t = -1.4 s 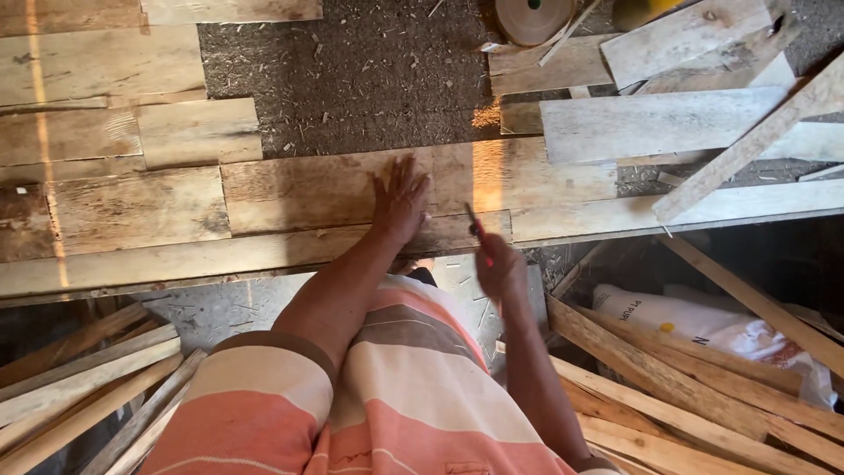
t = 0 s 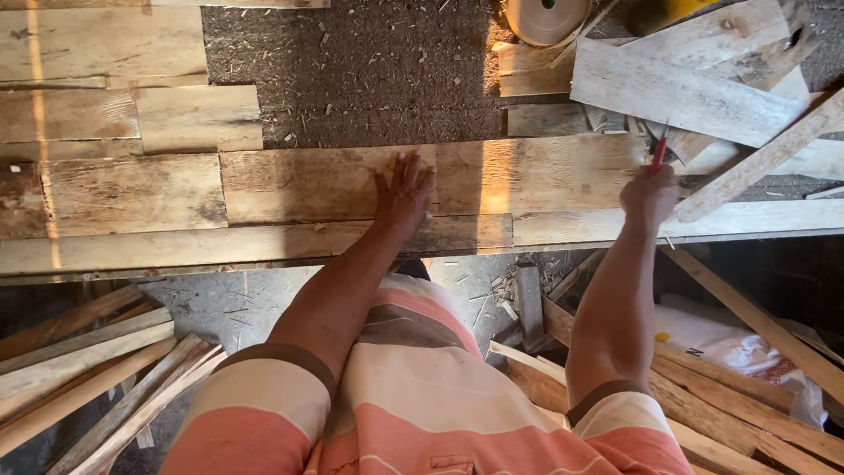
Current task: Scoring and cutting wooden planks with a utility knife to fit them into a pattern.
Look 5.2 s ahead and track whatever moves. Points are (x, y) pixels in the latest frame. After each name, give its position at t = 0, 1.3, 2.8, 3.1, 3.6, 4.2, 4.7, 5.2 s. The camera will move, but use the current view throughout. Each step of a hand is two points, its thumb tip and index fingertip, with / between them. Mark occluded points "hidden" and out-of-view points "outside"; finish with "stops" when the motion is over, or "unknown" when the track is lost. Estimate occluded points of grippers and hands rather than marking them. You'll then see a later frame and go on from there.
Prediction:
red utility knife: (659, 150) (735, 283) (445, 107) (442, 90) (440, 88) (441, 95) (439, 95) (414, 89)
wide tan wooden plank: (541, 174) (588, 202) (311, 74) (313, 63) (315, 67) (317, 68) (317, 68) (310, 69)
wide whitish plank: (686, 94) (666, 117) stops
left hand: (425, 216)/(433, 166) (424, 207)/(419, 168) (194, 108)/(192, 96) (190, 115)/(201, 105) (194, 117)/(204, 102) (190, 127)/(205, 94) (206, 122)/(201, 94) (207, 120)/(198, 94)
right hand: (644, 172)/(648, 172) (689, 273)/(704, 271) (410, 109)/(428, 105) (411, 94)/(433, 93) (410, 93)/(429, 90) (411, 98)/(430, 99) (408, 100)/(427, 97) (389, 101)/(419, 93)

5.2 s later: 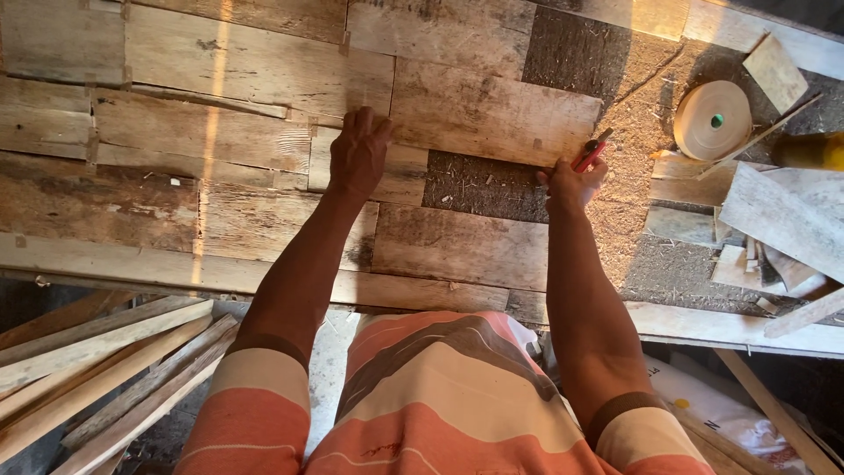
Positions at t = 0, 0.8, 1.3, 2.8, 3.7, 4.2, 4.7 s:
red utility knife: (591, 154) (594, 156) (593, 154) (546, 110) (441, 60) (443, 61) (453, 68)
wide tan wooden plank: (496, 113) (496, 115) (494, 114) (493, 150) stops
left hand: (386, 145)/(388, 120) (379, 143)/(388, 122) (385, 144)/(389, 122) (399, 81)/(388, 43) (395, 79)/(393, 41) (390, 78)/(391, 44) (388, 76)/(387, 45)
right hand: (563, 160)/(591, 157) (564, 164)/(590, 161) (563, 162)/(592, 159) (560, 120)/(558, 116) (463, 57)/(454, 58) (471, 56)/(458, 56) (484, 63)/(468, 65)

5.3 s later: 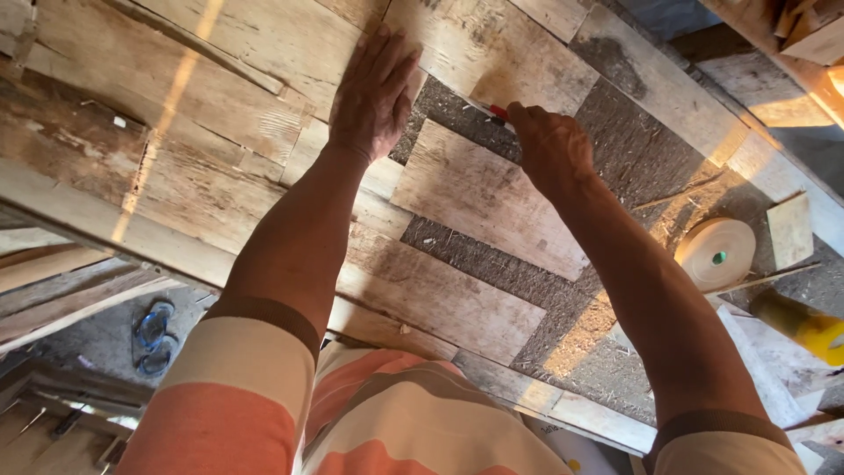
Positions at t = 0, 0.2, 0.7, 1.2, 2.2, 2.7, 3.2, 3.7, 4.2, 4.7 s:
red utility knife: (497, 113) (508, 114) (527, 127) (540, 133) (553, 145) (554, 149) (617, 268) (591, 277) (605, 244) (599, 239)
wide tan wooden plank: (491, 198) (491, 198) (491, 198) (491, 198) (491, 198) (491, 198) (491, 198) (503, 202) (509, 176) (501, 169)
short thin wood strip: hidden hidden (479, 101) (479, 101) (494, 111) (522, 115) (700, 208) stops
left hand: (402, 82)/(418, 47) (405, 79)/(418, 41) (406, 77)/(420, 42) (400, 70)/(414, 37) (404, 80)/(419, 40) (401, 83)/(416, 38) (430, 98)/(412, 40) (437, 135)/(401, 40) (427, 110)/(404, 40) (415, 99)/(402, 40)
right hand: (531, 128)/(516, 115) (531, 129)/(525, 120) (560, 143)/(546, 135) (576, 146)/(557, 139) (548, 146)/(549, 151) (555, 160)/(559, 171) (605, 265)/(608, 270) (590, 258)/(586, 269) (595, 233)/(587, 245) (583, 230)/(583, 240)

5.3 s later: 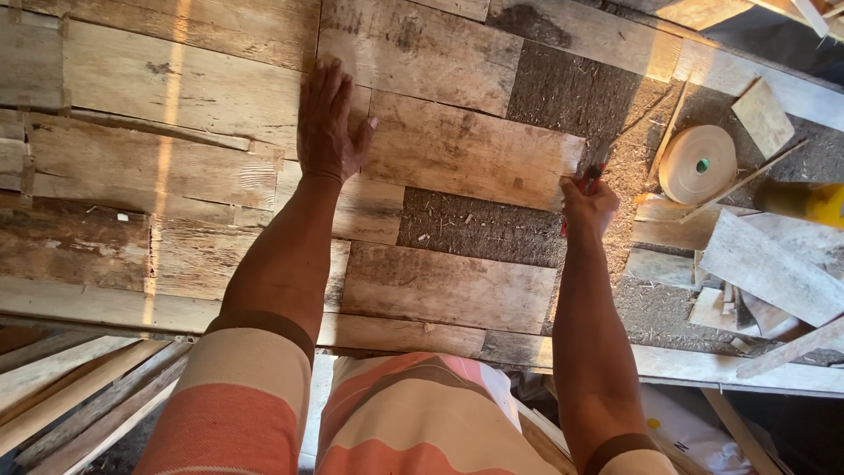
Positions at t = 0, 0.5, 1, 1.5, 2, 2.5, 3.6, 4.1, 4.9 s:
red utility knife: (588, 182) (589, 170) (585, 182) (460, 177) (393, 172) (389, 170) (392, 173) (415, 177) (448, 180)
left hand: (370, 111)/(344, 67) (371, 110)/(343, 65) (373, 110)/(346, 66) (373, 111)/(348, 65) (373, 111)/(346, 66) (373, 109)/(344, 64) (386, 132)/(343, 63) (385, 130)/(344, 64) (383, 123)/(339, 58)
right hand: (565, 183)/(570, 187) (563, 181)/(569, 182) (566, 179)/(570, 187) (479, 177)/(467, 173) (409, 171)/(400, 168) (409, 170)/(393, 166) (420, 180)/(409, 168) (444, 181)/(432, 175) (472, 185)/(454, 173)

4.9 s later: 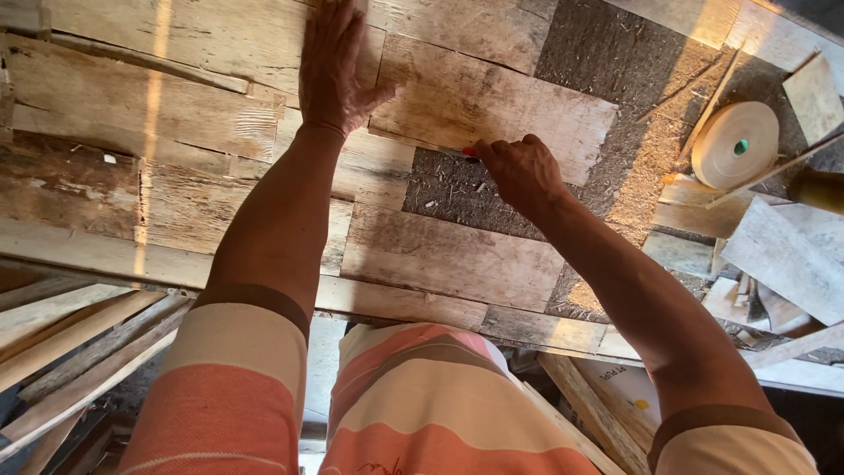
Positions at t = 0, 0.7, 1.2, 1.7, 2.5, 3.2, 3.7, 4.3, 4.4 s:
red utility knife: (470, 153) (505, 163) (527, 168) (556, 176) (582, 187) (573, 198) (567, 196) (630, 189) (613, 174)
long thin wood strip: hidden hidden hidden (461, 159) (461, 159) (463, 182) (478, 169) (722, 148) (722, 148)
left hand: (403, 85)/(359, 5) (398, 88)/(358, 7) (396, 88)/(353, 6) (391, 87)/(349, 8) (387, 86)/(347, 3) (391, 84)/(349, 3) (386, 79)/outside (390, 73)/outside (389, 73)/outside
right hand: (496, 160)/(477, 145) (531, 171)/(512, 158) (552, 172)/(533, 153) (574, 183)/(562, 177) (607, 200)/(584, 178) (568, 206)/(568, 192) (559, 191)/(558, 189) (607, 189)/(612, 188) (589, 176)/(594, 173)

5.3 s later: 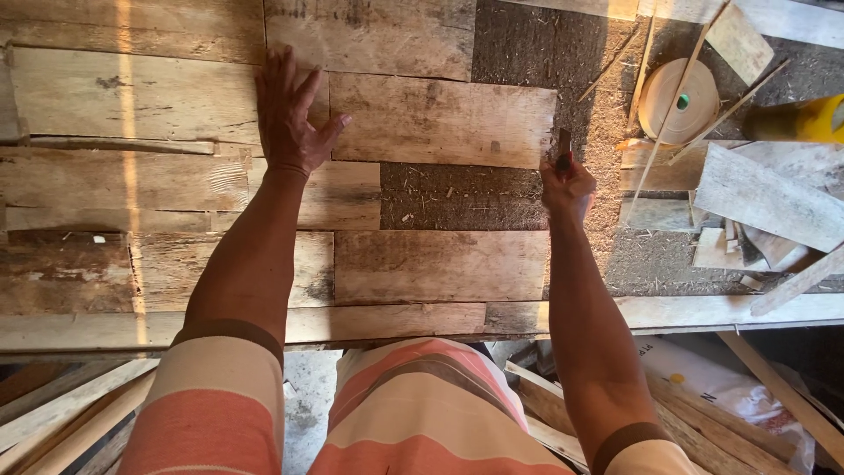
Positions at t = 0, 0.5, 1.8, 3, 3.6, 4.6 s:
red utility knife: (563, 156) (567, 154) (574, 316) (524, 135) (485, 78) (556, 69)
left hand: (350, 115)/(313, 59) (347, 108)/(329, 72) (480, 128)/(453, 62) (465, 116)/(444, 59) stops
right hand: (542, 165)/(547, 169) (542, 159)/(548, 162) (552, 312)/(557, 307) (538, 139)/(531, 138) (514, 75)/(491, 74) (573, 75)/(555, 69)

